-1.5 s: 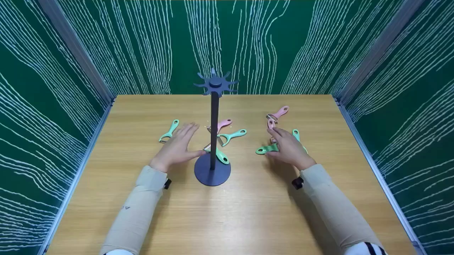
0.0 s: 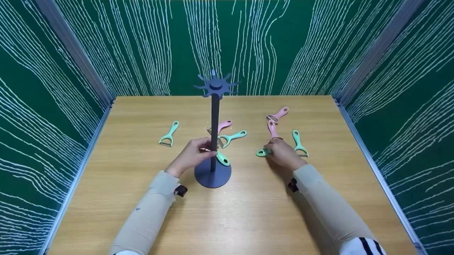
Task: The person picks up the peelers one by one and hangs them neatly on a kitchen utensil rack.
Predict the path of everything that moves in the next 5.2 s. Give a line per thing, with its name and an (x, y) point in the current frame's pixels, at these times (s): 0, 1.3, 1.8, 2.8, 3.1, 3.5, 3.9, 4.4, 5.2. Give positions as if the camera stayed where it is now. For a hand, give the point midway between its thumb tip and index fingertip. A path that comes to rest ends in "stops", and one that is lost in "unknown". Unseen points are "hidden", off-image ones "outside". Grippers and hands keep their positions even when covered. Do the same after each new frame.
light green wide-handled peeler: (266, 152) (260, 145) (257, 138) (254, 125) (253, 122) (252, 118) (251, 115) (245, 113) (230, 112)
right hand: (275, 151) (270, 144) (267, 138) (263, 126) (262, 122) (261, 117) (259, 115) (254, 113) (238, 110)

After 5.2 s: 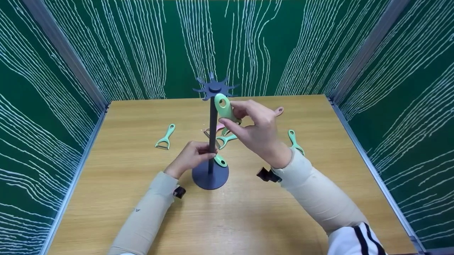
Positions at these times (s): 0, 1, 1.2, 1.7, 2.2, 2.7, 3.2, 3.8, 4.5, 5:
right hand: (234, 111) (249, 113) (258, 112) (272, 110) (285, 111) (296, 116) (302, 123) (302, 132) (302, 141) (300, 145)

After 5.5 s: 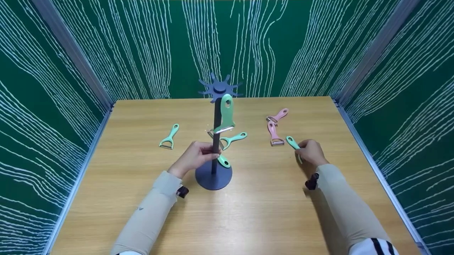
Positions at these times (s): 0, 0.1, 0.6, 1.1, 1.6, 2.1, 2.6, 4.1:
mint green Y-shaped peeler: (294, 145) (295, 144) (294, 139) (288, 131) (281, 123) (274, 119) (270, 118) (258, 112)
right hand: (306, 148) (306, 146) (304, 140) (298, 133) (291, 127) (284, 122) (279, 121) (267, 114)

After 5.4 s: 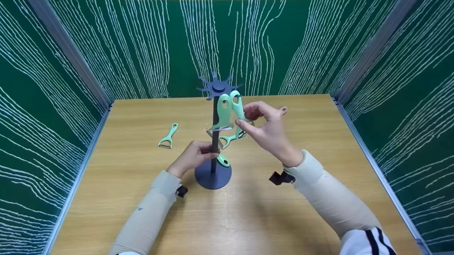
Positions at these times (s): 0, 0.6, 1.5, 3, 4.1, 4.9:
right hand: (249, 115) (256, 116) (278, 113) (280, 131) (281, 133) (283, 141)

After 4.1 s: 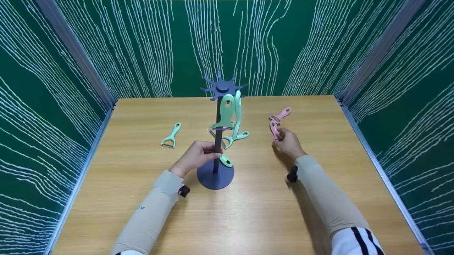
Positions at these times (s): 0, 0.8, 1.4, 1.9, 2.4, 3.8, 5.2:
pink peeler: (275, 131) (274, 142) (274, 143) (275, 136) (273, 132) (262, 106) (258, 90)
right hand: (285, 134) (286, 142) (286, 142) (285, 136) (282, 132) (270, 106) (265, 89)

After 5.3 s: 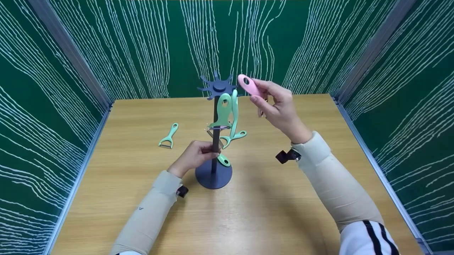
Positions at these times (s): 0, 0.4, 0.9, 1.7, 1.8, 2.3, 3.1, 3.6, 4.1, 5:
pink peeler: (253, 89) (246, 92) (244, 101) (236, 113) (232, 114) stops
right hand: (259, 88) (253, 92) (252, 100) (245, 117) (244, 117) (251, 114) (248, 137) (239, 151) (233, 155) (232, 156)

